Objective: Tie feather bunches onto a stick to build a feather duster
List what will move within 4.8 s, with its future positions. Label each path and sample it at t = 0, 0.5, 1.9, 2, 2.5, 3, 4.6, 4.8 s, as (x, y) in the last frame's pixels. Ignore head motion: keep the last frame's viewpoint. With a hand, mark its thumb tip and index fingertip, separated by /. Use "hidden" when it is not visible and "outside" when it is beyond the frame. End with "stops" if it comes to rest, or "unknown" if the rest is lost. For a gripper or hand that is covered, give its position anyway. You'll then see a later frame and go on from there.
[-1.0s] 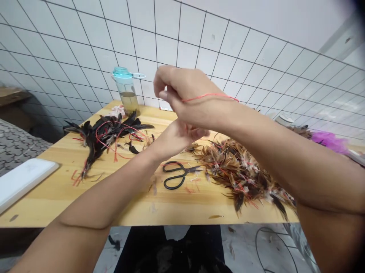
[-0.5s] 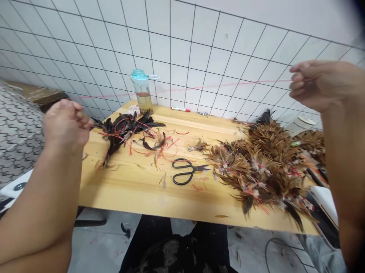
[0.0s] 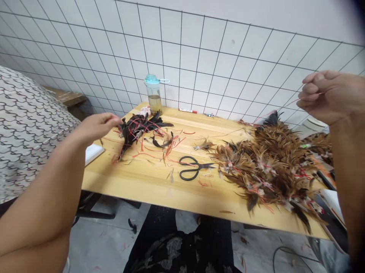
wooden stick: hidden hidden hidden hidden hidden hidden (262, 130) (262, 120)
long red string: (274, 108) (261, 118) (176, 146) (161, 137) stops
brown feather bundle: (259, 173) (259, 173) (259, 173) (259, 173) (257, 172) (254, 167) (256, 164) (256, 164)
small brown feather tuft: hidden hidden hidden hidden hidden hidden (247, 127) (246, 112)
left hand: (126, 127)/(124, 128) (209, 153)/(212, 122) (172, 138)/(173, 131) (183, 135)/(184, 127) (245, 219)/(266, 215) (247, 181)/(255, 180) (249, 126)/(243, 122) (245, 108)/(244, 107)
right hand: (311, 73)/(311, 81) (296, 54)/(307, 59) (364, 149)/(349, 160) outside (336, 214)/(331, 217) (271, 188)/(268, 189) unknown

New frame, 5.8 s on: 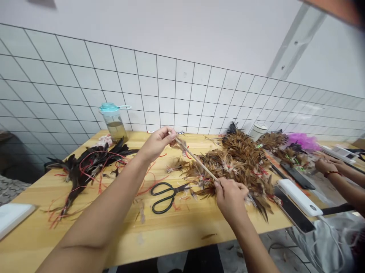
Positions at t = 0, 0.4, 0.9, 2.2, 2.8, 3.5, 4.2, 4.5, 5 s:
wooden stick: (202, 165) (209, 189) (208, 183) (180, 194) (177, 200) (180, 205) (178, 208) (175, 208) (178, 212)
sparse black feather bunch: hidden hidden hidden hidden (90, 159) (94, 156) (157, 143) (157, 144) (156, 145)
small brown feather tuft: (181, 145) (180, 160) (186, 169) hidden hidden hidden hidden hidden hidden
left hand: (178, 134)/(175, 136) (181, 145)/(182, 143) (185, 166)/(188, 166) (151, 150)/(153, 150) (94, 162)/(89, 163) (80, 159)/(76, 162) (165, 155)/(164, 155) (163, 157)/(162, 157) (161, 156)/(155, 157)
right hand: (219, 182)/(217, 186) (207, 191)/(209, 202) (207, 187)/(206, 197) (169, 170)/(170, 175) (167, 177)/(168, 180) (169, 174)/(170, 177) (165, 179)/(165, 183) (161, 184)/(164, 188) (164, 185)/(166, 187)

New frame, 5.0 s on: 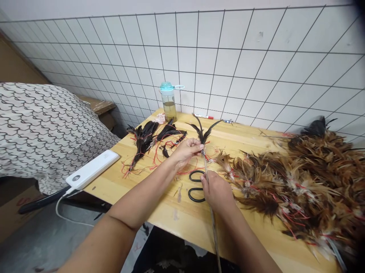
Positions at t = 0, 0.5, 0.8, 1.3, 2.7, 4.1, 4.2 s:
wooden stick: (213, 212) (216, 216) (215, 211) (214, 205) (209, 218) stops
sparse black feather bunch: (203, 133) (214, 141) (211, 138) (209, 138) (200, 148) (197, 148) (197, 147)
black feather bunch: (143, 143) (143, 143) (143, 143) (143, 143) (141, 131) (191, 145) (190, 144)
left hand: (206, 147)/(199, 146) (215, 155)/(208, 150) (214, 153)/(207, 148) (210, 150)/(206, 147) (135, 150)/(134, 152) (197, 165)/(192, 164) (197, 164)/(191, 164)
right hand: (203, 177)/(204, 180) (214, 157)/(208, 168) (207, 155)/(207, 167) (204, 153)/(206, 162) (196, 161)/(197, 172) (192, 166)/(190, 175) (193, 167)/(190, 174)

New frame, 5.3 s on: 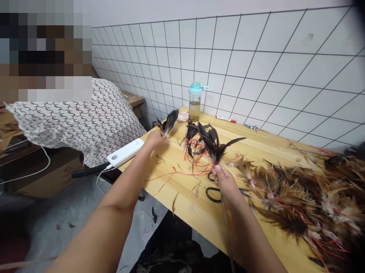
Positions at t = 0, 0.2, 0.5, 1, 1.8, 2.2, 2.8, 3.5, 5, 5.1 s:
wooden stick: (225, 216) (225, 217) (226, 218) (226, 219) (227, 223) (229, 230) (235, 236) (229, 236) (226, 232) (226, 231)
sparse black feather bunch: (221, 150) (224, 147) (231, 146) (231, 147) (229, 148) (228, 149) (229, 151) (220, 152) (219, 147) (218, 147)
black feather bunch: (212, 144) (213, 141) (222, 142) (222, 135) (220, 133) (220, 133) (217, 134) (209, 141) (214, 139) (213, 139)
black feather bunch: (170, 122) (171, 118) (211, 132) (211, 137) (201, 140) (196, 143) (202, 142) (204, 147) stops
left hand: (167, 138)/(166, 139) (181, 138)/(177, 141) (215, 160)/(210, 159) (222, 166)/(216, 162) (217, 166)/(216, 171) (216, 166)/(214, 173) (223, 169)/(220, 173) (219, 167)/(215, 169) (221, 166)/(219, 169) (220, 165)/(219, 168)
right hand: (215, 163)/(215, 175) (217, 162)/(217, 173) (222, 162)/(222, 174) (221, 162)/(220, 174) (220, 167)/(214, 173) (222, 168)/(219, 170) (222, 168)/(216, 174) (215, 173)/(209, 171) (213, 170)/(208, 176) (212, 171)/(207, 176)

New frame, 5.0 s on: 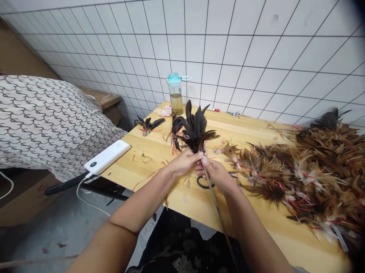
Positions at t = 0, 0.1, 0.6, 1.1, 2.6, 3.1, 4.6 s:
sparse black feather bunch: (204, 136) (203, 136) (203, 136) (200, 136) (196, 138) (191, 136) (202, 138)
black feather bunch: (197, 129) (196, 129) (197, 128) (202, 123) (196, 133) (190, 132) (203, 133)
black feather bunch: (188, 136) (188, 136) (189, 138) (188, 141) (188, 141) (183, 139) (189, 146)
left hand: (206, 154)/(206, 157) (206, 153)/(206, 156) (207, 151)/(211, 155) (207, 155)/(207, 161) (205, 164)/(202, 167) (204, 162)/(202, 163) (207, 161)/(203, 160)
right hand: (200, 159)/(197, 166) (200, 160)/(196, 166) (200, 161)/(197, 163) (206, 158)/(204, 165) (202, 163)/(198, 174) (203, 164)/(198, 167) (205, 161)/(206, 167)

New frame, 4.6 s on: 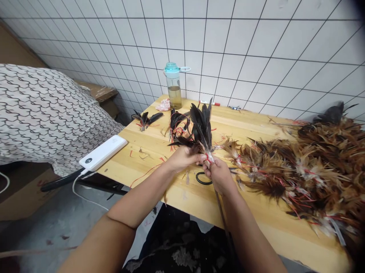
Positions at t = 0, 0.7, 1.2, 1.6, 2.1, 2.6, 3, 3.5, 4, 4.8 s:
wooden stick: (221, 212) (221, 211) (221, 209) (221, 208) (218, 205) (213, 199) (215, 202) (219, 204) (220, 201) (216, 202)
sparse black feather bunch: (201, 133) (200, 134) (208, 131) (208, 132) (210, 130) (206, 129) (209, 130) (205, 130) (209, 128) (203, 130)
black feather bunch: (202, 127) (201, 129) (208, 126) (208, 127) (213, 124) (208, 122) (207, 124) (206, 124) (210, 123) (203, 126)
black feather bunch: (188, 142) (187, 143) (195, 139) (198, 136) (197, 132) (193, 128) (195, 131) (194, 130) (198, 128) (192, 131)
left hand: (207, 158)/(203, 156) (207, 160)/(204, 161) (208, 154)/(203, 150) (208, 153)/(203, 151) (210, 153)/(205, 152) (207, 151)/(202, 151) (208, 154)/(202, 152) (210, 154)/(206, 151) (212, 151)/(211, 159) (209, 151)/(210, 165)
right hand: (205, 157)/(205, 163) (210, 155)/(203, 167) (206, 156)/(205, 164) (206, 156)/(205, 163) (207, 155)/(204, 161) (205, 153)/(203, 160) (206, 155)/(203, 160) (208, 154)/(206, 163) (210, 152)/(212, 162) (205, 155)/(206, 163)

